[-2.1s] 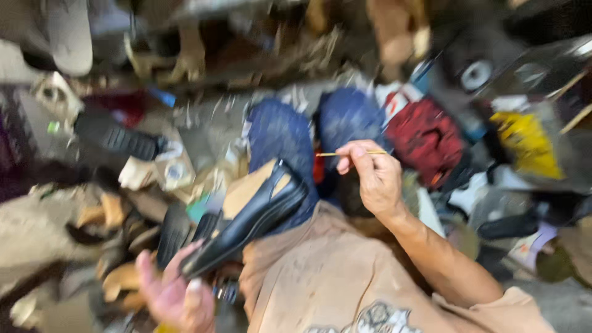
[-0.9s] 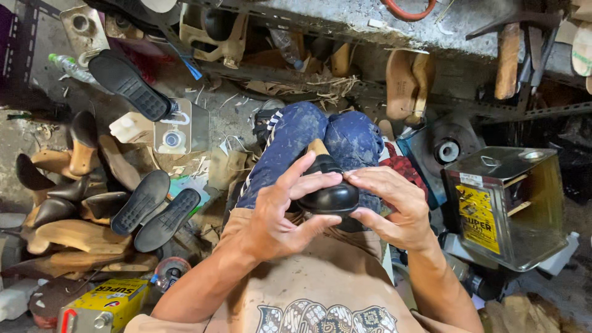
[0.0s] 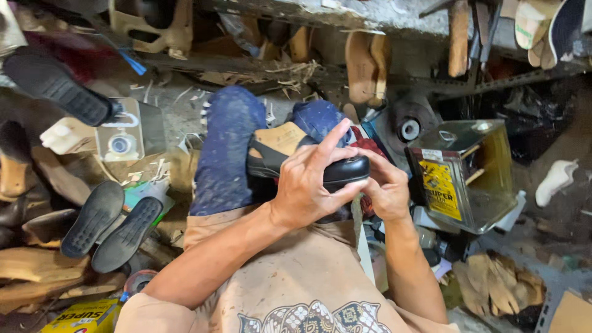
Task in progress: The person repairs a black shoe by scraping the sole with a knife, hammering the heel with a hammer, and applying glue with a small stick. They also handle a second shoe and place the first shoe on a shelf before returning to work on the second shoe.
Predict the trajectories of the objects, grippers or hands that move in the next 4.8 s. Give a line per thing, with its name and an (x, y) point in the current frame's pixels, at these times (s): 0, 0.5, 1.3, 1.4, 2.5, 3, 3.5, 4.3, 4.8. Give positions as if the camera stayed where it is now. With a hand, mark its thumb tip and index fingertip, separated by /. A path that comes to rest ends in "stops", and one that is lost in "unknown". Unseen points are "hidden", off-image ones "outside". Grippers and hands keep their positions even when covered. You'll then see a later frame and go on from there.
black shoe on a wooden last: (305, 157) (307, 142) (309, 146) (308, 148) (316, 150) stops
cobbler's hammer with wooden handle: (459, 26) (462, 18) (431, 149) (472, 144) (482, 128) (461, 145) (453, 147) stops
black rubber sole: (301, 180) (291, 166) (292, 165) (290, 168) (318, 165) stops
left hand: (363, 178)/(344, 126) (363, 160)/(352, 108) (361, 162)/(351, 112) (360, 164)/(349, 113) (352, 162)/(339, 109) stops
right hand: (358, 179)/(357, 152) (446, 33)/(468, 15) (384, 175)/(384, 157) (415, 170)/(402, 156) (406, 159)/(387, 138) (402, 186)/(399, 157) (402, 168)/(399, 162) (395, 170)/(395, 158) (402, 166)/(398, 160)

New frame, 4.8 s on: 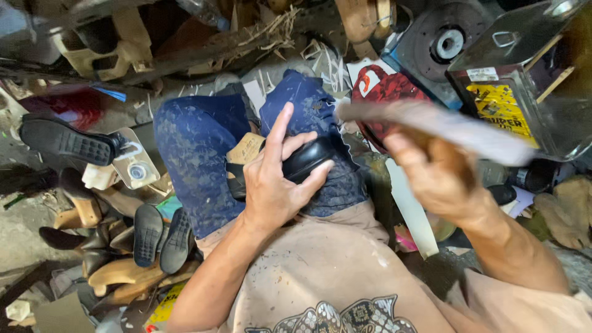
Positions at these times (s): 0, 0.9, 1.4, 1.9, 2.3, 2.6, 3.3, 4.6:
black shoe on a wooden last: (278, 163) (283, 161) (282, 162) (274, 164) (275, 163) (273, 162) (265, 180) (218, 225)
cobbler's hammer with wooden handle: (430, 137) (433, 123) (434, 146) (417, 184) (408, 146) (417, 130) (387, 142) outside
black rubber sole: (281, 181) (286, 180) (285, 180) (277, 181) (278, 181) (277, 180) (270, 208) (230, 255)
left hand: (330, 161)/(285, 107) (331, 162)/(287, 108) (329, 162)/(290, 106) (321, 162)/(287, 111) (329, 161)/(288, 109) (329, 162)/(286, 108) (291, 206)/(232, 155) (214, 259)/(190, 216)
right hand: (397, 146)/(394, 134) (408, 129)/(397, 148) (391, 156)/(387, 134) (371, 160)/(325, 134) (382, 150)/(373, 126) (389, 150)/(398, 148) (389, 142)/(392, 172) outside

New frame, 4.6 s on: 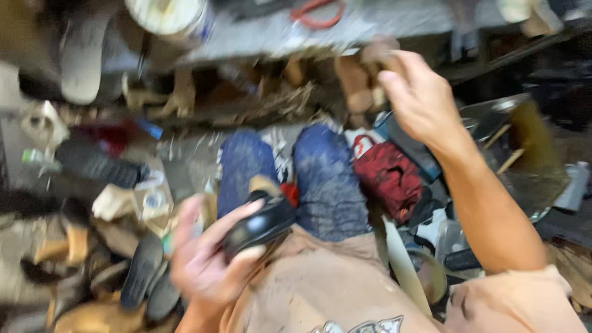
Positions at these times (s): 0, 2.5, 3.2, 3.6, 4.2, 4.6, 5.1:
black shoe on a wooden last: (260, 220) (215, 203) (214, 221) (214, 206) (181, 196) (189, 196) (266, 188)
cobbler's hammer with wooden handle: (384, 60) hidden (331, 27) (331, 27) (331, 27) (331, 27) (326, 20)
black rubber sole: (266, 245) (214, 250) (210, 260) (211, 235) (188, 210) (192, 206) (271, 204)
dark metal pincers: (464, 32) hidden (275, 278) (260, 248) (388, 24) outside (409, 12)
left hand: (256, 246)/(239, 213) (222, 212)/(210, 169) (209, 239)/(207, 188) (188, 211)/(189, 169) (150, 207)/(139, 175) (185, 204)/(155, 170) (302, 196)/(290, 152)

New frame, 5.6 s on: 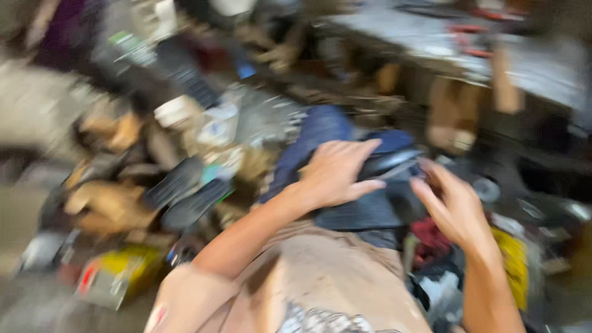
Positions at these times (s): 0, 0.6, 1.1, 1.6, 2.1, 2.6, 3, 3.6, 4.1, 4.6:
black shoe on a wooden last: (370, 166) (369, 175) (369, 175) (369, 175) (369, 175) (359, 178) (372, 180) (364, 181) (364, 176) (380, 179)
cobbler's hammer with wooden handle: (501, 69) hidden hidden hidden (523, 58) (563, 135) (510, 214) (474, 209) (490, 195) (522, 207)
black rubber sole: (370, 185) (320, 221) (183, 205) (191, 181) stops
left hand: (378, 188)/(378, 144) (296, 237)/(304, 218) (195, 197)/(194, 199) (208, 178)/(212, 172) (353, 195)/(359, 150) (378, 199)/(406, 163) (426, 196)/(412, 171) (410, 195)/(406, 172) (416, 191)/(407, 172) (427, 197)/(420, 179)
right hand: (418, 183)/(421, 165) (428, 234)/(425, 184) (440, 202)/(434, 183) (433, 209)/(429, 193) (526, 92)/(544, 79) (518, 145)/(523, 143) (469, 223)/(467, 228) (447, 215)/(446, 201) (464, 206)/(461, 194) (484, 222)/(487, 208)

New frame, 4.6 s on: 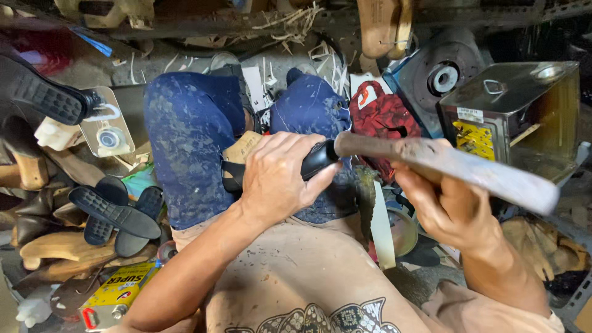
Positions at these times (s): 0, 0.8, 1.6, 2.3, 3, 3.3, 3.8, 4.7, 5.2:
black shoe on a wooden last: (278, 162) (270, 161) (275, 160) (273, 157) (289, 190) (289, 214) (279, 214) (268, 211) (263, 210)
cobbler's hammer with wooden handle: (435, 166) (401, 159) (397, 159) (405, 146) (418, 142) (426, 198) (430, 250) (418, 227) (350, 244)
left hand: (337, 166)/(324, 144) (322, 166)/(316, 145) (327, 165)/(316, 146) (328, 162)/(319, 143) (324, 223)/(321, 183) (320, 240)/(315, 203) (305, 243)/(303, 205) (283, 238)/(287, 200) (283, 238)/(285, 199)
right hand: (409, 174)/(409, 154) (372, 171)/(375, 144) (369, 164)/(362, 145) (378, 166)/(392, 139) (399, 150)/(393, 185) (401, 202)/(395, 217) (391, 258)/(379, 231) (393, 245)/(395, 240) (333, 249)/(333, 231)

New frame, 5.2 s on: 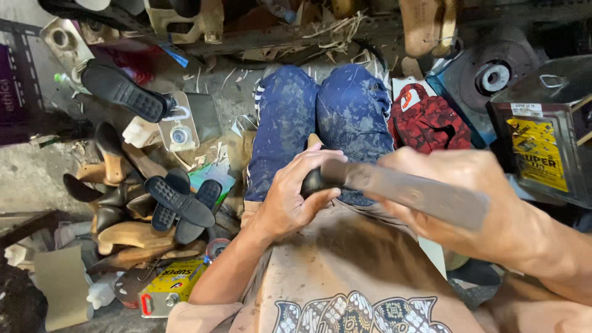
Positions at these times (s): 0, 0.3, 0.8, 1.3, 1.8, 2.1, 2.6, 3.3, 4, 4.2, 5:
black shoe on a wooden last: (317, 171) (318, 174) (304, 173) (294, 174) (284, 173) (289, 178) (281, 175) (281, 172) (279, 172) (279, 169) (306, 159)
cobbler's hammer with wooden handle: (402, 190) (435, 175) (441, 183) (387, 185) (404, 166) (360, 172) (355, 186) (351, 180) (325, 186) (349, 181) (462, 151)
left hand: (337, 191)/(338, 160) (334, 194)/(334, 162) (316, 199)/(314, 169) (299, 195)/(302, 167) (282, 197)/(285, 168) (285, 199)/(284, 172) (269, 195)/(271, 170) (261, 196)/(267, 170) (259, 196)/(264, 171) (258, 195)/(264, 167) (358, 174)/(344, 143)
right hand: (385, 194)/(385, 179) (388, 180)/(383, 158) (415, 202)/(415, 179) (363, 201)/(365, 182) (382, 189)/(386, 160) (332, 185)/(320, 164) (329, 194)/(331, 177) (330, 193)/(341, 190) (308, 194)/(304, 176) (316, 193)/(312, 178) (424, 158)/(423, 187)

